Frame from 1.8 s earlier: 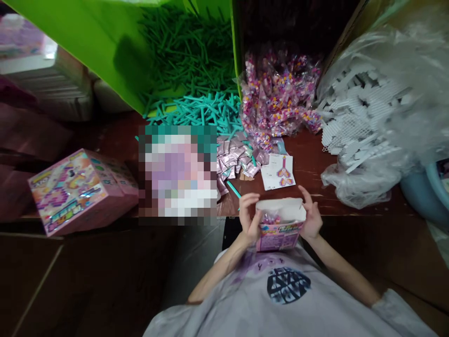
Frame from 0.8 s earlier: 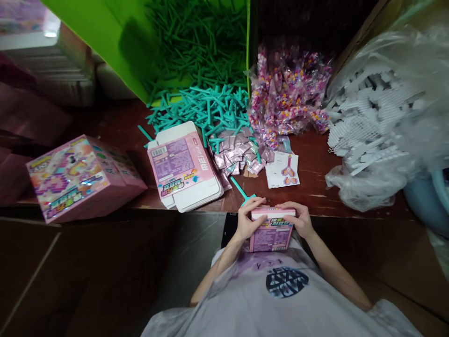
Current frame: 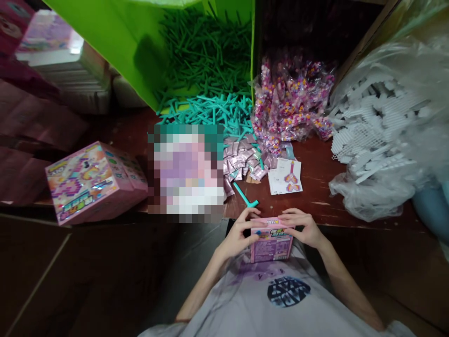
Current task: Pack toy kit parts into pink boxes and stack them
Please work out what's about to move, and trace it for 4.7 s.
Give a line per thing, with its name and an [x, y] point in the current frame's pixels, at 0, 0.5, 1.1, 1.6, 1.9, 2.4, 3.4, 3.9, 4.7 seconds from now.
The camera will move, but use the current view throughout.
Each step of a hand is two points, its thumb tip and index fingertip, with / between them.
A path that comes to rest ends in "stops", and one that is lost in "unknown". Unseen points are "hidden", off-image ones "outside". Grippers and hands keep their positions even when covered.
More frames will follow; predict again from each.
pink toy kit box: [271, 241] [34, 164] [59, 188] stops
pink toy kit box: [187, 171] [187, 171] [185, 178] [221, 207] [237, 208] [243, 203] [259, 244] [259, 247] [287, 217]
white instruction leaflet: [285, 176] [285, 176] [285, 176] [285, 176] [285, 176] [285, 176] [285, 176] [285, 176] [293, 170]
left hand: [263, 234]/[268, 225] [43, 240]/outside [197, 218]/[200, 211] [191, 236]/[205, 212] [204, 219]/[222, 212] [225, 212]/[228, 202] [243, 204]/[248, 200] [245, 205]/[246, 210] [332, 289]/[324, 271]
right hand: [284, 229]/[279, 222] [309, 210]/[300, 202] [270, 212]/[265, 206] [243, 203]/[242, 191] [251, 207]/[254, 196] [256, 217]/[259, 210] [276, 199]/[275, 200] [269, 205]/[276, 215] [296, 171]/[303, 165]

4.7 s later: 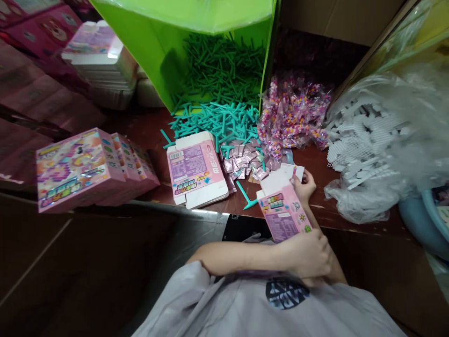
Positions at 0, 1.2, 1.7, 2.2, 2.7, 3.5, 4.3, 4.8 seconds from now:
pink toy kit box: [286, 215] [281, 226] stops
teal T-shaped tool: [246, 196] [254, 191] [267, 199] [267, 190] [269, 187] hidden hidden hidden
white instruction leaflet: [292, 174] [284, 181] [284, 180] [284, 181] [283, 181] [284, 187] [282, 200] hidden
bag of colorful beads: hidden hidden hidden hidden hidden hidden [275, 151] [277, 140]
white plastic pegboard: hidden hidden hidden hidden hidden hidden [361, 164] [348, 182]
left hand: [324, 283]/[318, 267] [244, 201]/[247, 193] [258, 194]/[263, 186] [251, 186]/[253, 178] [255, 188]/[261, 182] [269, 195]/[277, 190] [274, 162]/[272, 156] [263, 138]/[262, 137]
right hand: [295, 176]/[302, 171] [286, 193]/[284, 196] [279, 189]/[278, 194] [283, 191]/[282, 195] [291, 179]/[295, 174] [295, 184]/[293, 186] [360, 172]/[369, 165] [361, 184]/[370, 181]

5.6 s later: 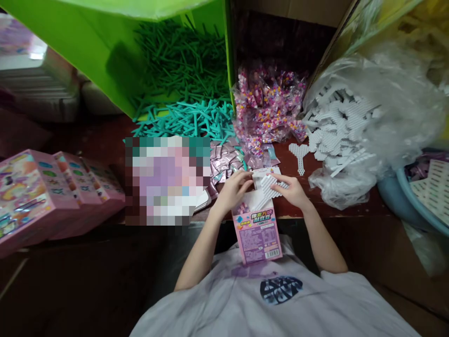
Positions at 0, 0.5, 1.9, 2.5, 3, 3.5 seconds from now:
pink toy kit box: [257, 234] [258, 235] [261, 238] [259, 239] [260, 242] outside
white plastic pegboard: [265, 190] [258, 196] hidden hidden hidden hidden
left hand: [252, 180]/[255, 176] [242, 196]/[237, 193] [248, 214]/[251, 199] [247, 218]/[250, 218] [247, 231]/[252, 227] outside
right hand: [272, 186]/[269, 174] [256, 194]/[247, 185] [273, 212]/[269, 198] [271, 214]/[265, 214] [267, 227]/[266, 224] [281, 216]/[269, 207]

